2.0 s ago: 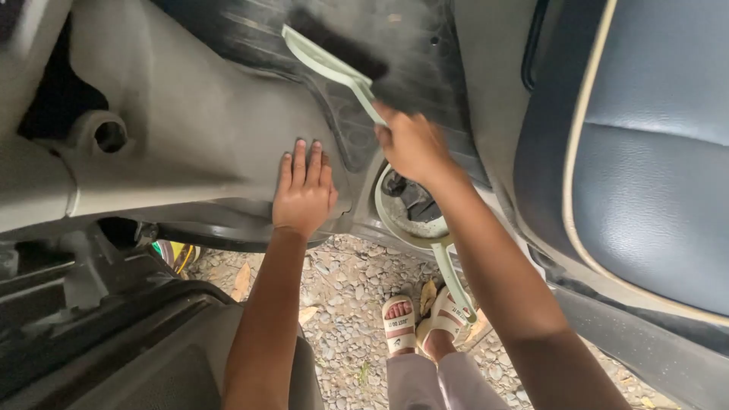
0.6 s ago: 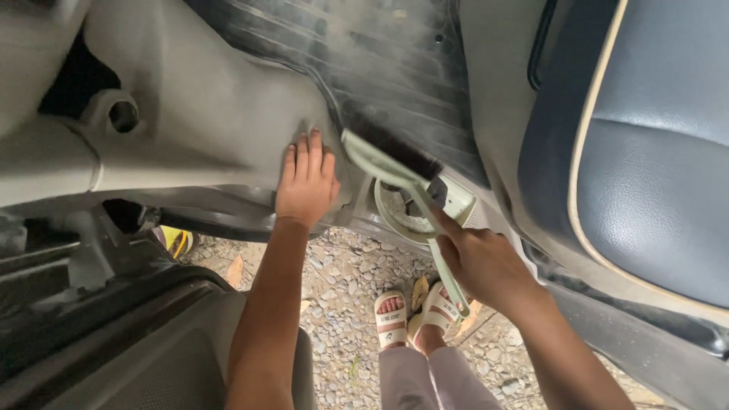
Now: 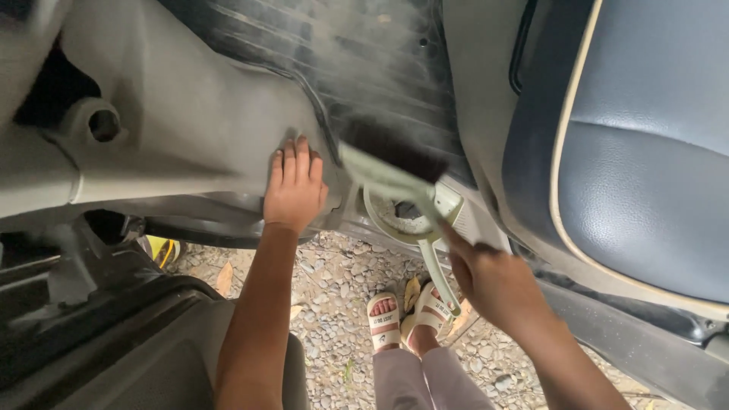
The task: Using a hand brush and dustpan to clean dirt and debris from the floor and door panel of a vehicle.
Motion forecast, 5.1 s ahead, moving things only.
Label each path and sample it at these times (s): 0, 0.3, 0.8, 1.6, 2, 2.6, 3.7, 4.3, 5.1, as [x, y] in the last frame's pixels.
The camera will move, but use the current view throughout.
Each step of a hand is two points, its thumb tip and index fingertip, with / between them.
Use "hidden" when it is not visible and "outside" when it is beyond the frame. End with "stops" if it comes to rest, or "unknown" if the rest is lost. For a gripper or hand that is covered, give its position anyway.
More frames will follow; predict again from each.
pale green hand brush with dark bristles: [399, 180] [391, 184] [396, 161] [411, 84] [366, 145] [371, 166] [337, 62] [359, 119] [418, 199]
left hand: [320, 176]/[312, 155] [318, 178]/[310, 158] [327, 187]/[333, 161] [330, 194]/[327, 166] [332, 192]/[327, 165] [337, 198]/[329, 163] [329, 188]/[325, 164] [332, 185]/[327, 164] [332, 194]/[327, 166]
right hand: [449, 256]/[434, 229] [425, 261]/[411, 226] [422, 238]/[412, 204] [429, 152]/[427, 125] [405, 215]/[397, 194] [396, 247]/[398, 204] [354, 138]/[358, 134] [392, 184]/[383, 174] [458, 275]/[449, 222]

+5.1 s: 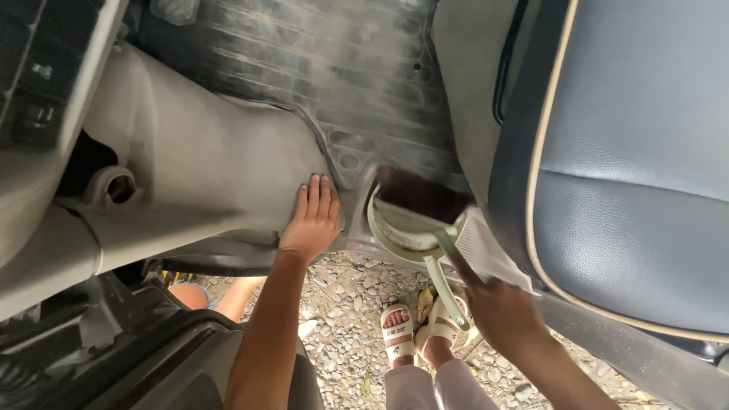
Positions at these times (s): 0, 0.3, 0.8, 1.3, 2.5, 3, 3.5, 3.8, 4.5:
pale green hand brush with dark bristles: [421, 220] [406, 174] [408, 226] [415, 216] [378, 205] [414, 171] [362, 152] [384, 203] [421, 183]
right hand: [464, 293]/[452, 242] [451, 263]/[447, 219] [447, 305]/[445, 265] [448, 302]/[442, 269] [426, 282]/[409, 234] [440, 250]/[435, 217] [398, 216]/[387, 191] [434, 271]/[415, 240] [446, 260]/[451, 224]

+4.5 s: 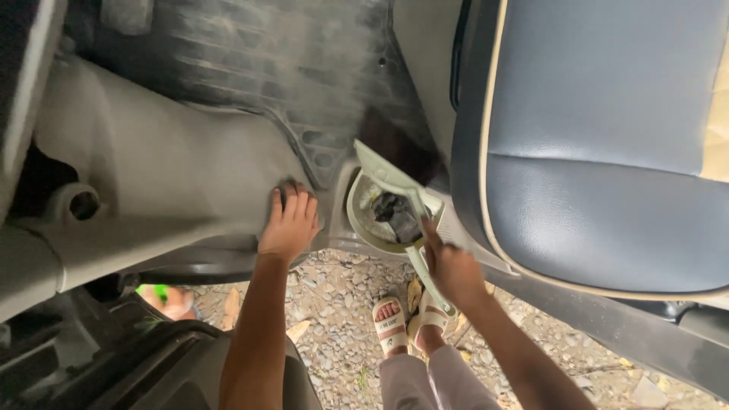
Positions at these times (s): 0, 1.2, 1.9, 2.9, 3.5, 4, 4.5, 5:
pale green hand brush with dark bristles: [396, 173] [385, 199] [368, 199] [367, 217] [342, 232] [352, 218] [365, 213] [366, 204]
right hand: [426, 246]/[428, 210] [427, 272]/[418, 246] [422, 270]/[408, 233] [397, 293]/[390, 270] [375, 320]/[367, 297] [376, 305]/[371, 278] [383, 290]/[380, 264] [383, 292]/[375, 272]

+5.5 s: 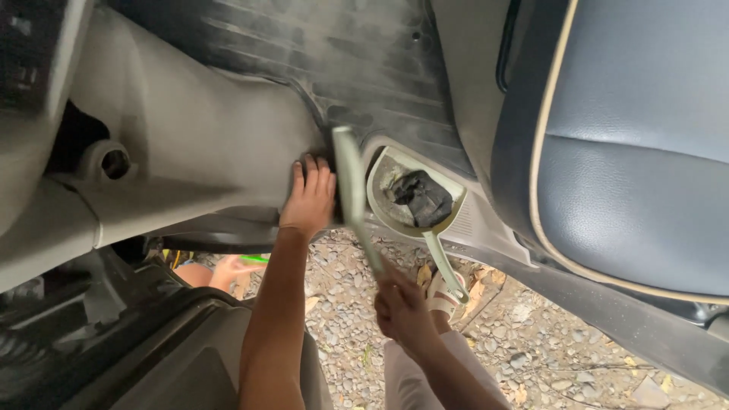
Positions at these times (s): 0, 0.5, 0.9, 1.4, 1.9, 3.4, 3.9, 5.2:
pale green hand brush with dark bristles: [346, 188] [353, 165] [351, 142] [359, 123] [345, 89] [437, 171] [438, 140] [457, 200]
right hand: [385, 278]/[377, 250] [402, 249]/[395, 228] [383, 221]/[372, 220] [392, 187]/[383, 173] [375, 143]/[370, 142] [416, 270]/[437, 243] [427, 213]/[419, 208] [433, 270]/[422, 273]

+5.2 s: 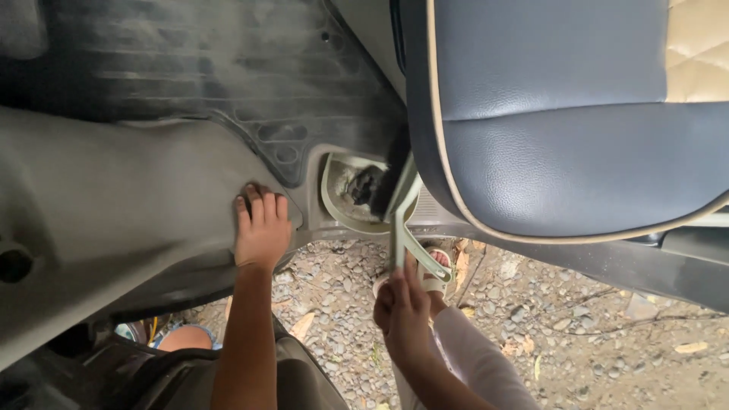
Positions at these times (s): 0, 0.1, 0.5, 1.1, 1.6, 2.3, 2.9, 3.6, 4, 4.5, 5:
pale green hand brush with dark bristles: [401, 194] [382, 177] [412, 207] [415, 209] [409, 203] [422, 207] [399, 156] [342, 179] [349, 105] [323, 106] [360, 127]
right hand: [396, 269]/[386, 275] [383, 277]/[374, 256] [416, 279]/[398, 273] [417, 294]/[405, 279] [435, 264]/[433, 247] [449, 260]/[440, 242] [419, 229]/[415, 213] [382, 267]/[371, 250] [349, 184]/[350, 172] [353, 172]/[347, 176] [376, 205]/[375, 187]

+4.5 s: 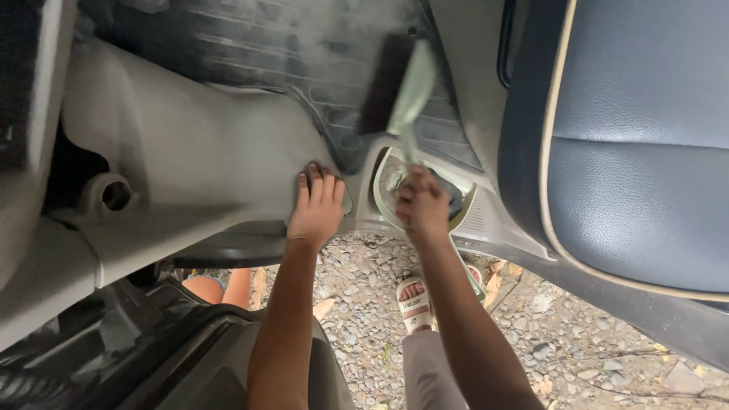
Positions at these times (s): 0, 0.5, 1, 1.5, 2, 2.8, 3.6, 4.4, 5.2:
pale green hand brush with dark bristles: [406, 97] [437, 124] [343, 109] [294, 63] [270, 58] [225, 42] [286, 5] [216, 49] [378, 2]
left hand: [337, 193]/[331, 181] [335, 194]/[332, 182] [297, 163]/[277, 140] [298, 164]/[278, 140] [299, 165]/[282, 147] [309, 171]/[282, 145] [311, 171]/[285, 146] [312, 175]/[282, 143] [304, 168]/[289, 152]
right hand: [419, 168]/[412, 171] [436, 205]/[436, 188] [378, 199]/[375, 177] [353, 144]/[341, 129] [332, 116]/[319, 109] [294, 95]/[290, 96] [330, 78]/[326, 71] [247, 73]/[244, 65] [397, 84]/[396, 82]

